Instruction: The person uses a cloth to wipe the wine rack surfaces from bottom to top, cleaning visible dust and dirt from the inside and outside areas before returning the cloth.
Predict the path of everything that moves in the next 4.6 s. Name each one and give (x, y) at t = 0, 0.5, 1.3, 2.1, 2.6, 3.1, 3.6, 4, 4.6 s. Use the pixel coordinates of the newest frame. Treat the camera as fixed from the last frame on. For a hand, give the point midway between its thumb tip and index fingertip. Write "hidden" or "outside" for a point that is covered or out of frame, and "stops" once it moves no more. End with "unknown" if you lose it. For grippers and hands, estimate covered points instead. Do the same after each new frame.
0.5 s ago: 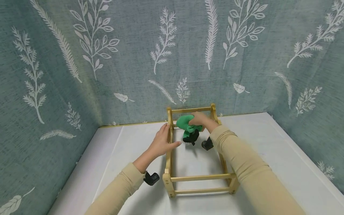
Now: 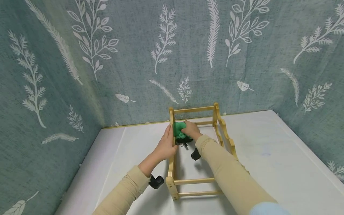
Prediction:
right hand: (178, 126) (197, 123) (180, 125) (188, 118) (182, 112) (206, 114) (204, 118) (182, 120) (205, 115)

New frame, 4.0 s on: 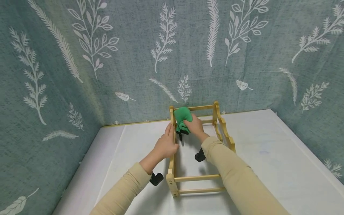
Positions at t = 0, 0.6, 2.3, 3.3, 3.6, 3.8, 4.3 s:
wooden wine rack: (200, 150) (200, 150) (202, 150) (195, 148) (193, 146) (191, 143) (189, 142)
left hand: (170, 134) (169, 134) (203, 175) (177, 167) (165, 159) (158, 151) (179, 162)
right hand: (182, 118) (204, 114) unknown

